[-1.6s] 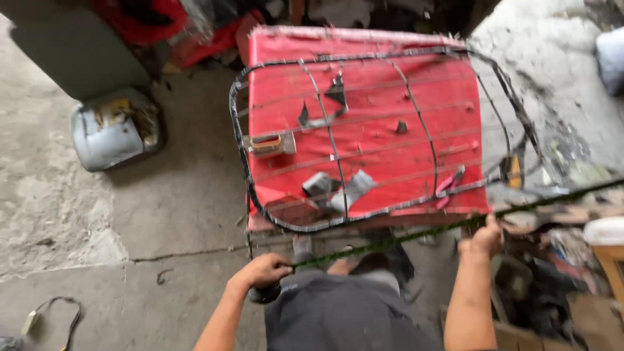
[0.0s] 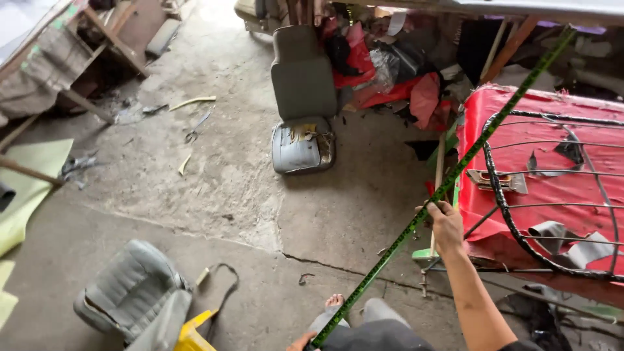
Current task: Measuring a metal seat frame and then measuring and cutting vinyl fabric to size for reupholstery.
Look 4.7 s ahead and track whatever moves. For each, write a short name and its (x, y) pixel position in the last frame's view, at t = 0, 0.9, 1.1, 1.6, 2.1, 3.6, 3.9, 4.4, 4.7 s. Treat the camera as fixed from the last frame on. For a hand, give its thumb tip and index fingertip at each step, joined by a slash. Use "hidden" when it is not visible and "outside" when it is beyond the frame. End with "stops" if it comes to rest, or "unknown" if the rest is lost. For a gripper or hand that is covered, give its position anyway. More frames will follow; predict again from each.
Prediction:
green tape measure: (429, 207) (422, 66) (413, 58) (463, 13) (532, 8) outside outside outside outside
left hand: (323, 345)/(319, 329) (370, 115)/(363, 108) (389, 82)/(382, 79) (460, 7)/(453, 19) (537, 1)/(526, 13) outside outside outside/(605, 2) (614, 13)/(618, 18)
right hand: (429, 204)/(425, 205) (387, 92)/(381, 97) (405, 62)/(400, 65) (450, 33)/(446, 34) (517, 21)/(509, 35) outside outside outside outside

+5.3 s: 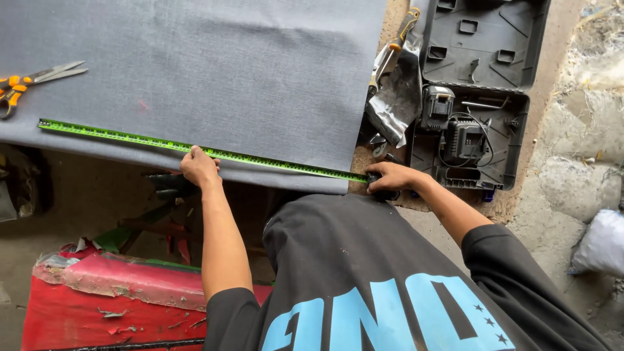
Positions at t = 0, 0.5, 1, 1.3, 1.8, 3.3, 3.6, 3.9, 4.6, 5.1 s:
green tape measure: (219, 154) (225, 154) (239, 159) (245, 158) (245, 154) (255, 149) stops
orange-handled scissors: (27, 81) (27, 81) (27, 81) (27, 81) (27, 81) (27, 81) (27, 81) (27, 81) (34, 79) (42, 82)
left hand: (195, 148)/(203, 148) (202, 149)/(209, 155) (227, 156)/(231, 162) (236, 155)/(239, 163) (235, 154)/(239, 163) (131, 205)/(140, 206) (103, 202)/(111, 210) (83, 191)/(86, 190) (9, 98)/(3, 88) (14, 102)/outside
right hand: (368, 187)/(365, 175) (376, 190)/(365, 174) (374, 200)/(372, 188) (365, 194)/(369, 180) (369, 174)/(371, 165) (243, 181)/(249, 162) (200, 196)/(211, 176) (195, 191)/(206, 172) (109, 170)/(128, 173) (84, 145)/(111, 151)

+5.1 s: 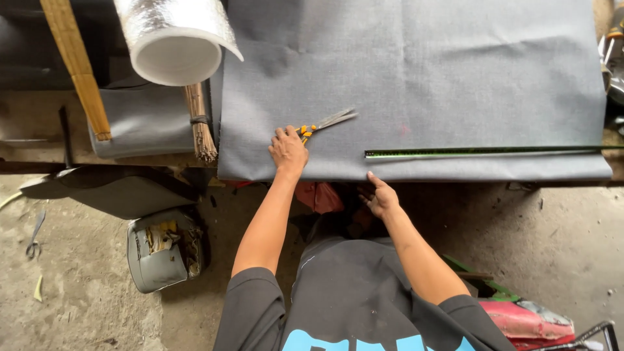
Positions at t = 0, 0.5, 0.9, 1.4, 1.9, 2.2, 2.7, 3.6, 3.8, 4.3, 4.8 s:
orange-handled scissors: (313, 129) (317, 148) (337, 222) (353, 231) (360, 219) (363, 212) (365, 207) (365, 198) (365, 197) (364, 187) (363, 175)
left hand: (301, 148)/(291, 135) (306, 179)/(300, 171) (358, 250)/(347, 250) (366, 265)/(356, 265) (375, 245)/(368, 249) (378, 239)/(370, 242) (377, 234)/(372, 238) (378, 226)/(372, 229) (378, 225)/(373, 229) (375, 214)/(370, 217) (374, 200)/(370, 203)

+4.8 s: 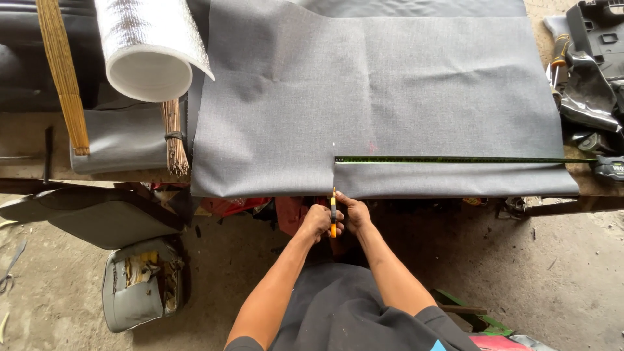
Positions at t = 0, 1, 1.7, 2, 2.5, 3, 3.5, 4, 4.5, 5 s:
green tape measure: (480, 160) (480, 160) (480, 160) (480, 160) (473, 167) (480, 167) (482, 74) (464, 60) (477, 51) (451, 50)
orange-handled scissors: (333, 191) (332, 170) (332, 186) (324, 205) (353, 161) (366, 169) (357, 83) (354, 55) (364, 52) (355, 51)
open black tool case: (603, 63) (603, 63) (603, 63) (603, 63) (603, 63) (603, 63) (603, 63) (603, 63) (603, 63) outside
left hand: (343, 216)/(340, 220) (337, 190)/(338, 198) (344, 211)/(345, 217) (326, 239)/(322, 246) (352, 176)/(340, 164) (355, 172)/(347, 167) (344, 88)/(340, 87) (337, 66)/(334, 59) (349, 62)/(346, 56) (345, 60)/(338, 59)
right hand: (335, 195)/(339, 202) (336, 192)/(341, 204) (339, 203)/(341, 212) (463, 221)/(458, 221) (595, 161)/(595, 176) (613, 168)/outside (616, 60)/outside (584, 39)/(602, 45) (591, 45)/(606, 48) (577, 26)/(603, 25)

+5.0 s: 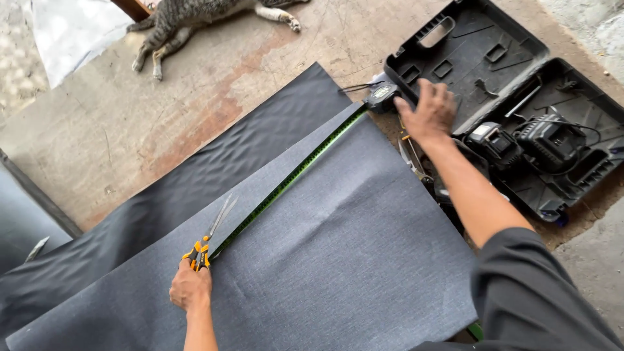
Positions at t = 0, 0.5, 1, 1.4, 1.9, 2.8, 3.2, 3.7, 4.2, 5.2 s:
green tape measure: (297, 171) (293, 168) (294, 159) (292, 161) (289, 161) (296, 155) (289, 159) stops
orange-handled scissors: (206, 239) (196, 229) (197, 213) (200, 213) (202, 208) (219, 203) (219, 277) outside outside outside
grey vinyl fabric sheet: (273, 258) (273, 258) (273, 258) (273, 258) (273, 258) (273, 258) (273, 258) (273, 258) (273, 258) (277, 278)
left hand: (200, 265)/(193, 263) (190, 251)/(183, 251) (187, 240)/(183, 233) (189, 238)/(182, 229) (189, 236)/(182, 226) (201, 231)/(197, 219) (233, 292)/(224, 301) outside outside outside
right hand: (396, 99)/(421, 83) (426, 98)/(435, 88) (342, 162)/(350, 133) (346, 163)/(355, 134) (349, 157)/(363, 127) (372, 132)/(395, 99) (363, 212)/(379, 182) outside outside outside

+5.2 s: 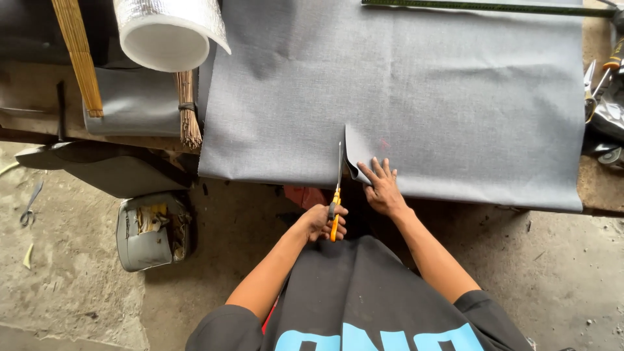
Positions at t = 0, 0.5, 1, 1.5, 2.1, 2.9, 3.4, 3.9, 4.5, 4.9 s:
orange-handled scissors: (337, 192) (338, 202) (345, 160) (347, 154) (347, 155) (346, 154) (347, 144) (349, 130) (350, 106) (352, 95)
left hand: (348, 210)/(344, 222) (347, 221)/(341, 234) (356, 174)/(350, 189) (360, 170)/(353, 184) (350, 166)/(351, 178) (351, 171)/(355, 179) (352, 166)/(352, 172) (357, 152)/(355, 159) (358, 126)/(356, 133) (360, 118)/(357, 124)
right hand: (368, 189)/(357, 163) (372, 182)/(366, 158) (364, 193)/(352, 170) (362, 196)/(350, 175) (351, 202)/(349, 179) (347, 209)/(345, 180) (347, 210)/(346, 178) (346, 208)/(343, 176) (343, 188)/(342, 162) (339, 172)/(341, 159)

